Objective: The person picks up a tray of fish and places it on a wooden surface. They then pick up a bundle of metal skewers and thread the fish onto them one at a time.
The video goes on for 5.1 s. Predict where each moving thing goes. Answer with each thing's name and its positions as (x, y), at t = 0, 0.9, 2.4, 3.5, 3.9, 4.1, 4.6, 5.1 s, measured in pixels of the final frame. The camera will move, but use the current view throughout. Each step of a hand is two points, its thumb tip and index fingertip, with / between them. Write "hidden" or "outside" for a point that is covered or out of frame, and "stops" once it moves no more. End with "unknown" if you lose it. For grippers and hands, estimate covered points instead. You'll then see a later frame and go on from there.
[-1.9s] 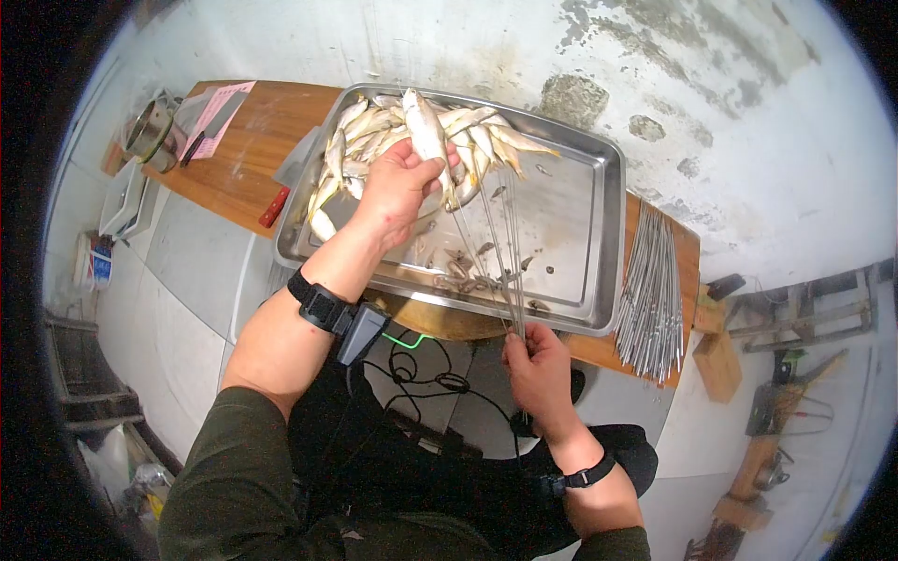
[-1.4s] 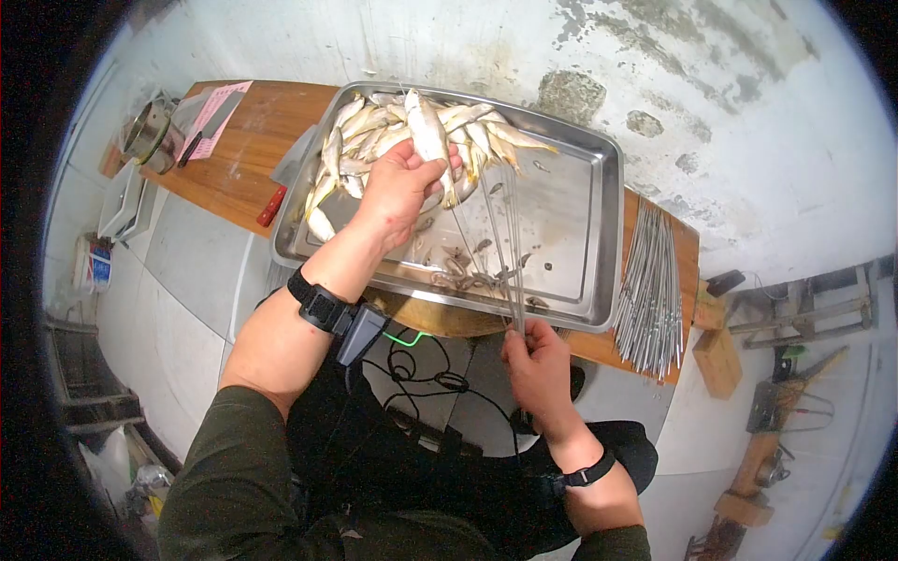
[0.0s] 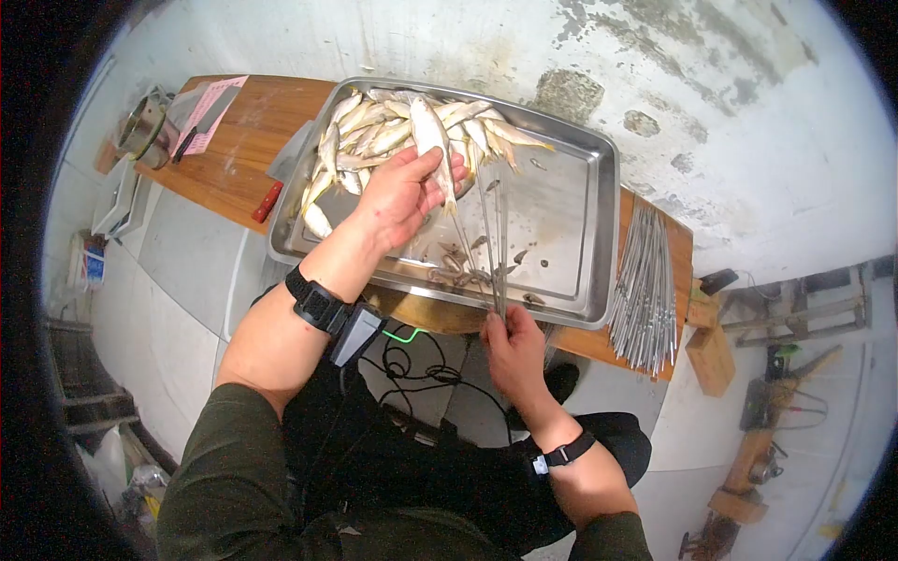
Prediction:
small silver-yellow fish: (432, 144) (431, 154) (430, 171) (428, 175) (427, 176) (422, 174) (431, 179) (430, 183)
small bunch of metal skewers: (495, 261) (492, 248) (489, 244) (479, 244) (476, 237) stops
left hand: (436, 150)/(448, 149) (427, 142)/(447, 147) (411, 129)/(434, 134) unknown
right hand: (491, 317)/(491, 315) (485, 307)/(484, 308) (479, 303)/(479, 303) (470, 302)/(468, 308) (466, 296)/(464, 310) (471, 299)/(470, 312) (464, 296)/(464, 304) (470, 292)/(471, 303)

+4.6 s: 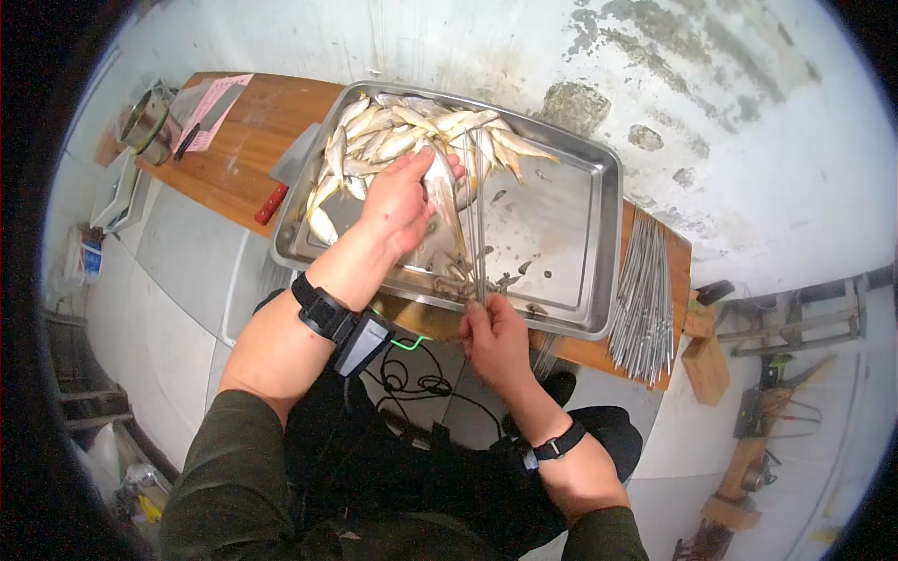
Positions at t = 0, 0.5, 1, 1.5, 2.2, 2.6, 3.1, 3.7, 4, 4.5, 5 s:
small silver-yellow fish: (442, 189) (441, 193) (430, 187) (436, 181) (439, 182) (448, 188) (458, 195) (458, 204) (462, 207) (455, 195) (463, 201)
left hand: (425, 149)/(446, 156) (423, 149)/(447, 157) (419, 145)/(435, 149) (434, 152)/(442, 146) (437, 156)/(448, 152) (443, 163)/(455, 159) (453, 165)/(464, 163) (445, 162)/(461, 166) (453, 167)/(465, 172) (451, 160)/(463, 162) (452, 169)/(466, 173)
right hand: (471, 306)/(470, 314) (477, 302)/(477, 313) (480, 302)/(480, 313) (489, 299)/(494, 297) (485, 307)/(491, 303) (483, 308)/(488, 304) (482, 300)/(484, 297) (477, 301)/(480, 297) (481, 290)/(484, 289) (488, 296)/(489, 302) (481, 306)/(482, 312)

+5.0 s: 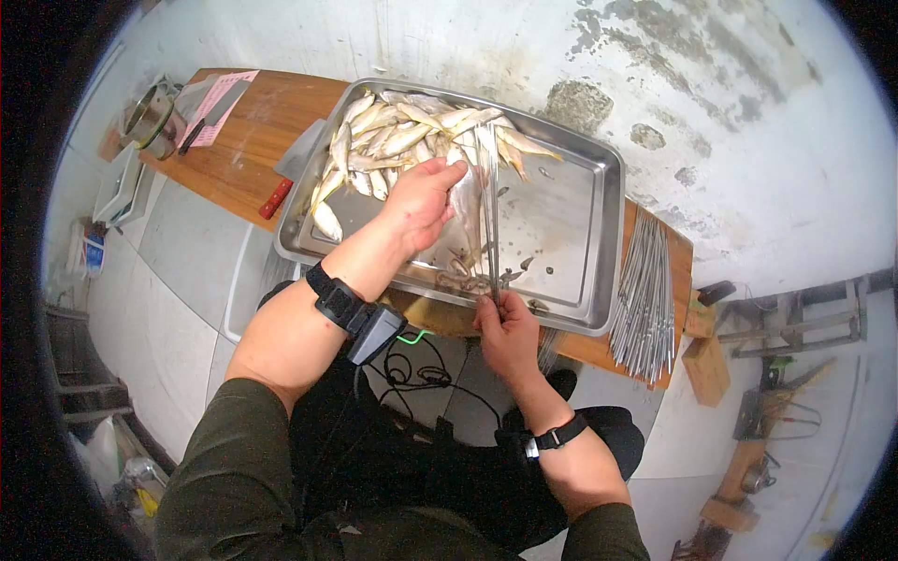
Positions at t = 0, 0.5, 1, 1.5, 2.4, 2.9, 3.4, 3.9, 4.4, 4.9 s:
small silver-yellow fish: (466, 196) (469, 205) (527, 217) (573, 247) stops
small silver-yellow fish: hidden hidden hidden (358, 162) (388, 141) (469, 175) (468, 161) (451, 147) (443, 140) (445, 140)
small bunch of metal skewers: (492, 241) (500, 242) (552, 252) (591, 273) (575, 269) (521, 270) (510, 263) stops
left hand: (456, 164)/(469, 168) (464, 168)/(479, 171) (421, 145)/(424, 148) (345, 148)/(332, 153) (380, 144)/(387, 143) (465, 187)/(476, 179) (466, 172)/(475, 165) (452, 154)/(460, 147) (444, 147)/(453, 140) (449, 151)/(454, 141)
right hand: (483, 299)/(484, 306) (485, 296)/(482, 311) (535, 295)/(527, 305) (592, 312)/(591, 324) (561, 312)/(554, 318) (513, 326)/(515, 328) (500, 317)/(501, 321) (506, 316)/(506, 313) (508, 319)/(505, 318) (511, 320)/(506, 323)

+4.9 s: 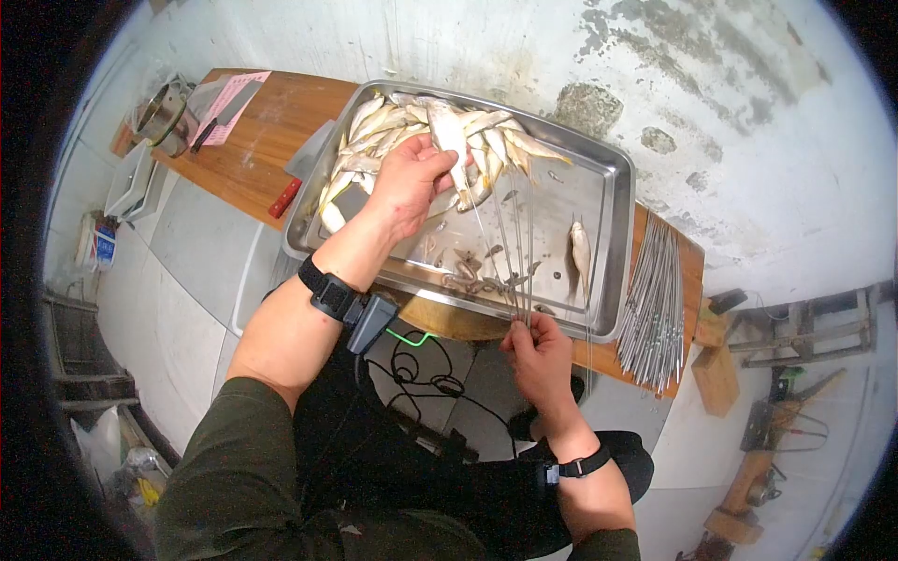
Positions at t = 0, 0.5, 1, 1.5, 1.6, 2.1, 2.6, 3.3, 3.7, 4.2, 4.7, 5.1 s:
small silver-yellow fish: (450, 142) (452, 148) (461, 158) (463, 159) (462, 157) (462, 165) (464, 174) (463, 183) (463, 185) (478, 206) (486, 197) (473, 181)
small bunch of metal skewers: (515, 272) (516, 270) (514, 264) (511, 260) (512, 260) (514, 258) (514, 256) stops
left hand: (454, 152)/(459, 143) (460, 155)/(464, 148) (467, 166)/(473, 158) (463, 161)/(472, 158) (464, 160)/(473, 157) (457, 155)/(472, 154) (459, 156)/(475, 162) (451, 145)/(472, 151) (448, 143)/(468, 148) (470, 164)/(485, 169) (487, 197)/(489, 202) (478, 184)/(481, 182)
right hand: (515, 324)/(511, 328) (513, 322)/(511, 321) (506, 318)/(504, 318) (504, 312)/(502, 312) (503, 311)/(501, 310) (507, 309)/(503, 310) (505, 309)/(502, 310) (507, 301)/(504, 302) (506, 307)/(503, 307) (506, 301)/(502, 302) (509, 299)/(506, 297) (516, 299)/(518, 297)

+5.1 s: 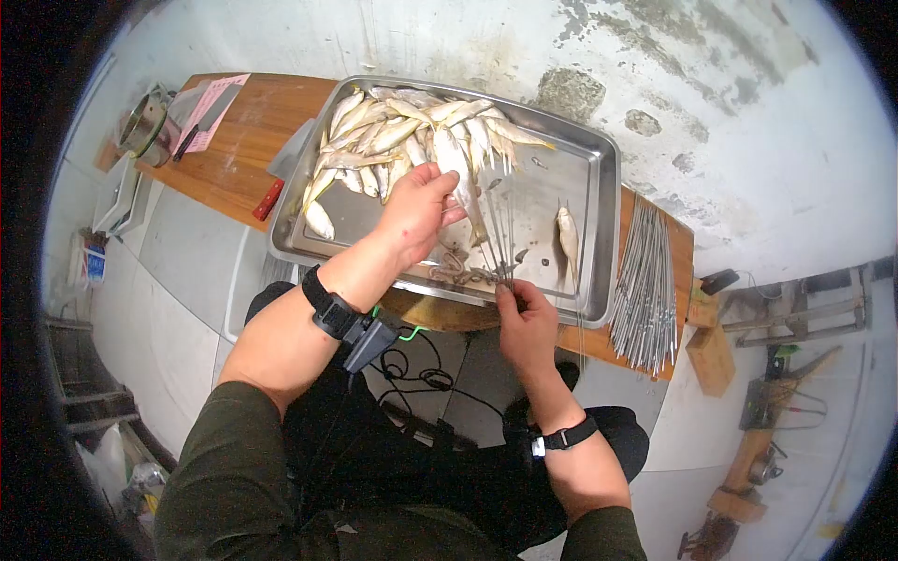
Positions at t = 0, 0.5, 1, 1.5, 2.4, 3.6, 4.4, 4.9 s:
small silver-yellow fish: (455, 171) (456, 167) (455, 164) (435, 138) (432, 129) (436, 128) (443, 134) (436, 136)
small bunch of metal skewers: (501, 238) (496, 245) (497, 244) (503, 248) (509, 258) (509, 264) (507, 265) (499, 254)
left hand: (459, 174)/(463, 172) (461, 174)/(467, 169) (461, 174)/(468, 168) (444, 160)/(454, 146) (443, 154)/(445, 132) (450, 154)/(452, 136) (456, 157)/(461, 144) (450, 151)/(456, 143)
right hand: (503, 288)/(505, 286) (496, 292)/(493, 290) (494, 292)/(492, 297) (503, 299)/(505, 297) (507, 321)/(504, 314) (507, 324)/(506, 322) (499, 325)/(498, 323) (494, 314)/(495, 311)

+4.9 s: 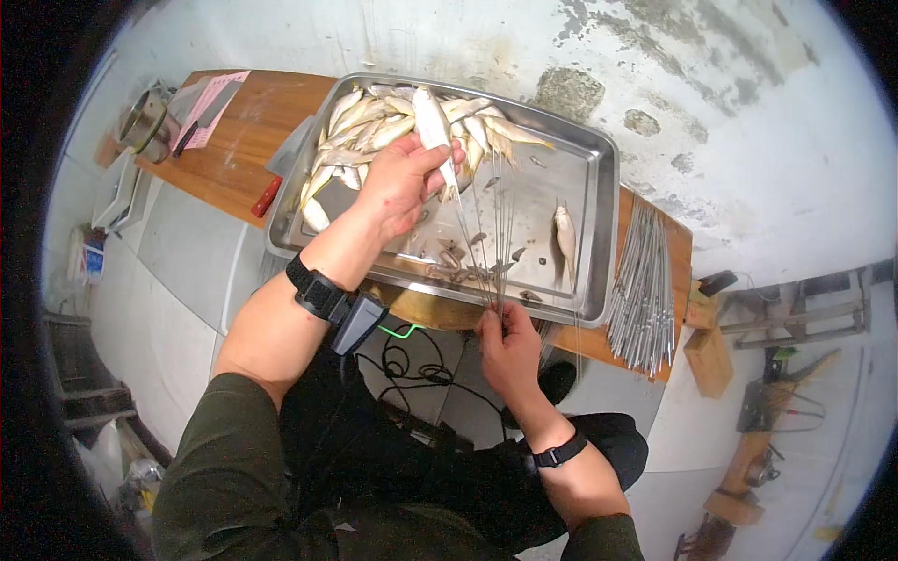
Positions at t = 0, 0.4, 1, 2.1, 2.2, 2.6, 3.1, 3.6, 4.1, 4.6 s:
small silver-yellow fish: (434, 133) (434, 133) (425, 132) (430, 143) (429, 144) (431, 147) (429, 150) (431, 151) (439, 162) (441, 167)
small bunch of metal skewers: (495, 252) (494, 245) (494, 238) (498, 224) stops
left hand: (448, 148)/(454, 141) (443, 145)/(451, 139) (431, 138)/(442, 134) (424, 124)/(442, 130) (422, 123)/(441, 129) (424, 126)/(444, 130) (415, 118)/(434, 121) (414, 117)/(438, 120) (422, 122)/(445, 128) (426, 125)/(450, 134)
right hand: (490, 313)/(492, 309) (491, 303)/(489, 302) (487, 297)/(488, 292) (487, 286)/(488, 280) stops

